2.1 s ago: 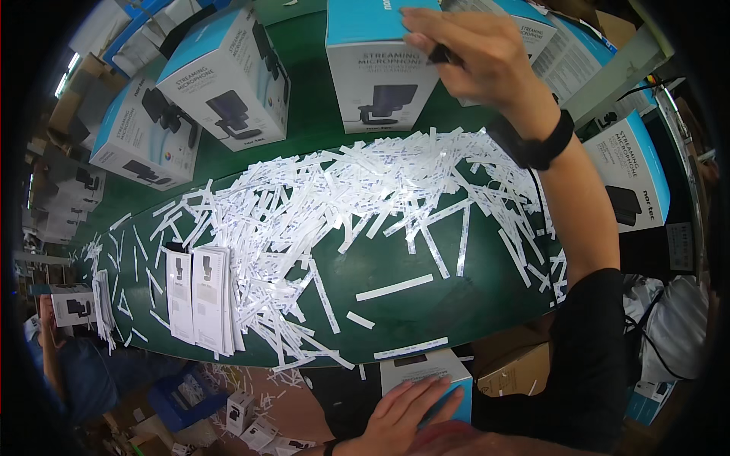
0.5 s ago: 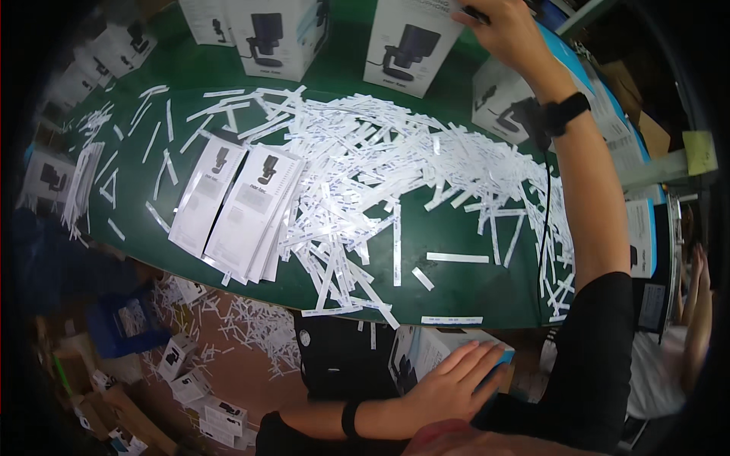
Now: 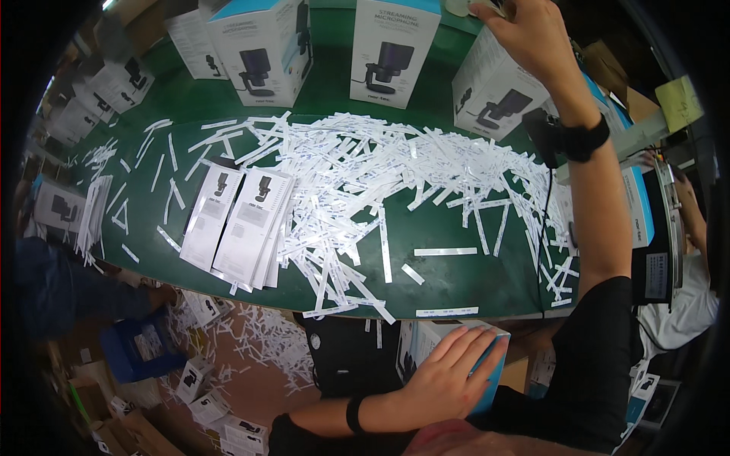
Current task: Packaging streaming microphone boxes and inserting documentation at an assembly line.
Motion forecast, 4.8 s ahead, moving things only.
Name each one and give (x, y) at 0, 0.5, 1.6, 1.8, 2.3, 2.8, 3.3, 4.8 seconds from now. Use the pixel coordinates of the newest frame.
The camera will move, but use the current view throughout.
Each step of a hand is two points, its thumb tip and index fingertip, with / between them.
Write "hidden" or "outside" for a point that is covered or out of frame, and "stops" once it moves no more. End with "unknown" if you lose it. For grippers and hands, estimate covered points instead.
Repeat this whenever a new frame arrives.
white and blue microphone box: (451, 365) (449, 379) (460, 386) (470, 385) (455, 380) (462, 386) (472, 371) (471, 372)
small black blade tool: hidden hidden (512, 390) (508, 398) (502, 360) (517, 362) (523, 393) hidden
left hand: (487, 384)/(505, 341) (487, 383)/(492, 334) (458, 433)/(475, 414) (472, 437)/(491, 437) (438, 360)/(448, 335) (457, 386)/(467, 368) (478, 424)/(487, 426) (453, 434)/(478, 416)
right hand: (487, 9)/outside (517, 277)/(503, 235) (518, 400)/(515, 379) (514, 397)/(514, 383) (501, 365)/(509, 352) (516, 365)/(525, 347) (514, 410)/(514, 393) (509, 413)/(509, 403)

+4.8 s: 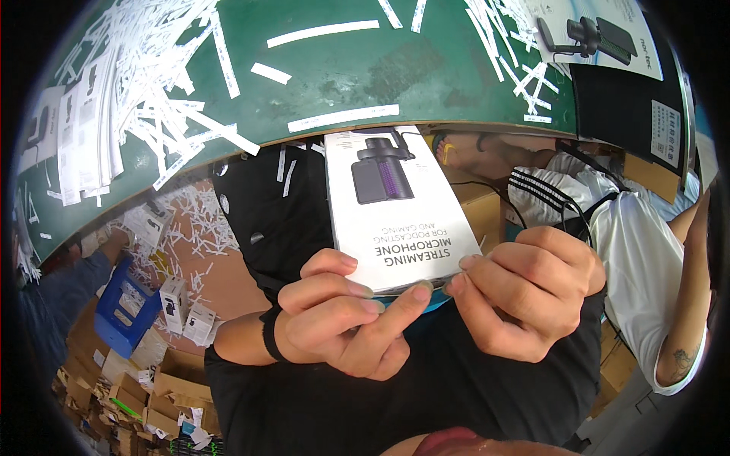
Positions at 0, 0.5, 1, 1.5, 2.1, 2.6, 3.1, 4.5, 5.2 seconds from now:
white and blue microphone box: (397, 217) (395, 216) (392, 216) (395, 216) (394, 221) (388, 227) (380, 229) (401, 226) (405, 199)
small black blade tool: hidden hidden hidden hidden (487, 287) (475, 279) hidden hidden hidden
left hand: (390, 325)/(421, 296) (390, 325)/(422, 295) (388, 320)/(418, 321) (423, 341)/(429, 338) (417, 327)/(440, 340) (409, 336)/(423, 368) (402, 322)/(385, 372) (390, 225)/(319, 100) (423, 221)/(386, 123)
right hand: (476, 292)/(470, 279) (475, 281)/(471, 273) (476, 286)/(466, 269) (480, 285)/(473, 269) (450, 310)/(456, 293) (433, 311)/(442, 299) (412, 309)/(424, 296) (416, 139)/(413, 142) (435, 66)/(420, 49)

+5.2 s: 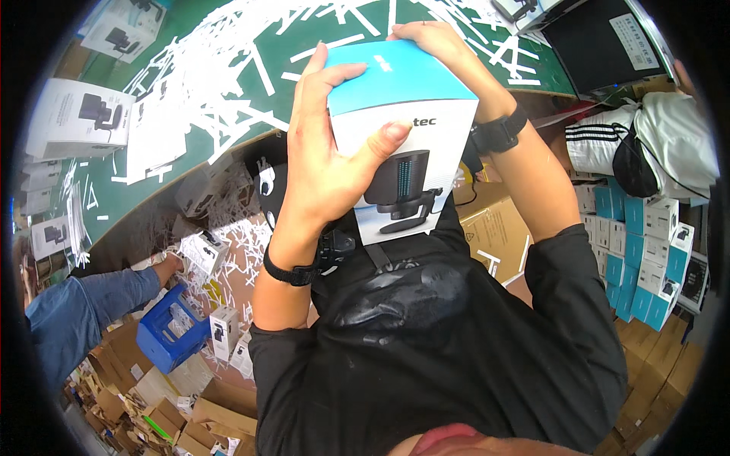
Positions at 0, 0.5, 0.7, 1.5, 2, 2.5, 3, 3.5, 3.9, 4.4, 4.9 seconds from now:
white and blue microphone box: (401, 142) (395, 141) (394, 138) (385, 84) (379, 107) (387, 149) (354, 103) (318, 82) (311, 101) (352, 102) (330, 171)
left hand: (407, 137)/(357, 69) (394, 88)/(346, 48) (396, 92)/(350, 50) (379, 88)/(362, 68) (360, 99)/(316, 66) (298, 100)/(262, 102) (338, 131)/(265, 66) (345, 63)/(165, 31) (333, 87)/(171, 50) (332, 184)/(271, 46) (220, 140)/(260, 97)
right hand: (398, 44)/(390, 40) (398, 47)/(388, 33) (390, 29)/(383, 39) (413, 89)/(402, 56) (417, 96)/(387, 45) (482, 148)/(327, 113) (427, 41)/(332, 52) (399, 31)/(332, 57) (387, 47)/(321, 72) (408, 29)/(318, 55) (311, 113)/(317, 74)

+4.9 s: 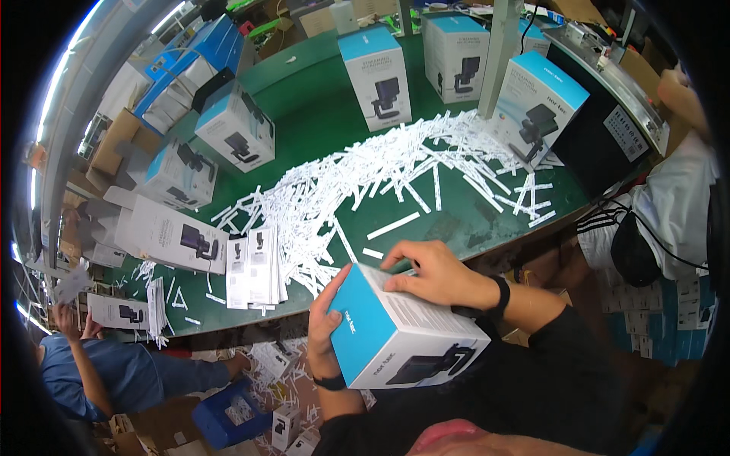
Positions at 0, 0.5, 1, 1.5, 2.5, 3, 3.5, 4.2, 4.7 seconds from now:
white and blue microphone box: (405, 331) (399, 312) (427, 307) (423, 321) (438, 316) (440, 320) stops
small black blade tool: hidden hidden (470, 273) (460, 316) (488, 333) (495, 337) (486, 345) (475, 356) (486, 357)
left hand: (332, 313)/(348, 270) (373, 325)/(343, 290) (433, 355)/(402, 272) (423, 375)/(387, 306) (439, 373)/(397, 311) (440, 378)/(410, 315) (436, 387)/(414, 318) (434, 392)/(418, 327) (434, 392)/(411, 325)
right hand: (390, 293)/(391, 261) (441, 343)/(429, 294) (481, 275)/(475, 262) (469, 323)/(461, 305) (477, 341)/(471, 321) (479, 345)/(475, 331) (474, 354)/(476, 346) (470, 358)/(475, 349) (460, 365)/(476, 357)

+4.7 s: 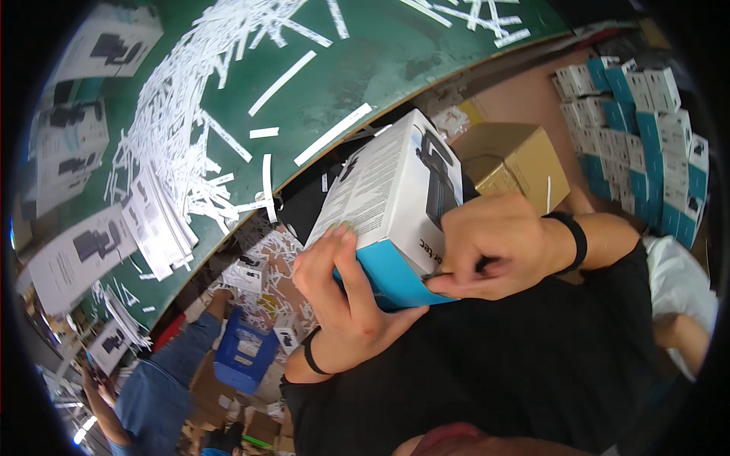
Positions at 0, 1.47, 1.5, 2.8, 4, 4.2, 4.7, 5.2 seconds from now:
white and blue microphone box: (394, 211) (389, 200) (386, 201) (417, 177) hidden hidden hidden hidden
small black blade tool: (481, 267) hidden hidden hidden outside outside hidden hidden
white paper backing strip: hidden (591, 207) (613, 190) hidden hidden hidden hidden hidden
left hand: (415, 299)/(349, 231) (408, 264)/(327, 205) (406, 264)/(325, 204) (418, 284)/(343, 117) (198, 187)/(148, 182) (129, 185)/(92, 189) unknown
right hand: (443, 283)/(466, 269) (587, 213)/(565, 215) (589, 178)/(574, 184) (497, 275)/(410, 53) unknown

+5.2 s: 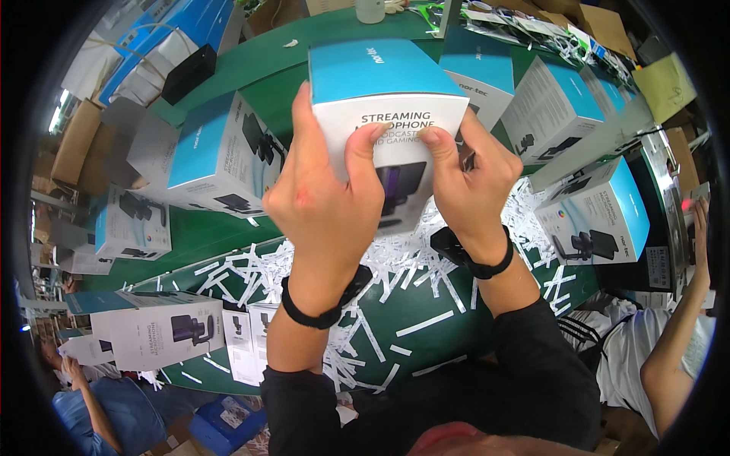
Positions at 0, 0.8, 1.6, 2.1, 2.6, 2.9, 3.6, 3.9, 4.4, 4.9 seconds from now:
white and blue microphone box: (388, 135) (446, 253) (459, 306) (462, 328) (452, 336) (454, 339) (457, 341) (442, 381) (455, 367) (427, 332)
left hand: (377, 120)/(318, 81) (455, 270)/(344, 241) (453, 311)/(390, 300) (438, 325)/(409, 301) (433, 338)/(395, 315) (434, 342)/(397, 324) (433, 384)/(431, 375) (441, 440)/(443, 450) outside/(392, 367) (394, 399)/(365, 350)
right hand: (422, 121)/(441, 92) (496, 250)/(536, 196) (514, 290)/(542, 244) (484, 335)/(521, 293) (478, 347)/(522, 299) (478, 352)/(519, 307) (492, 377)/(505, 363) (485, 447)/(491, 431) (497, 451)/(501, 380) (435, 403)/(437, 367)

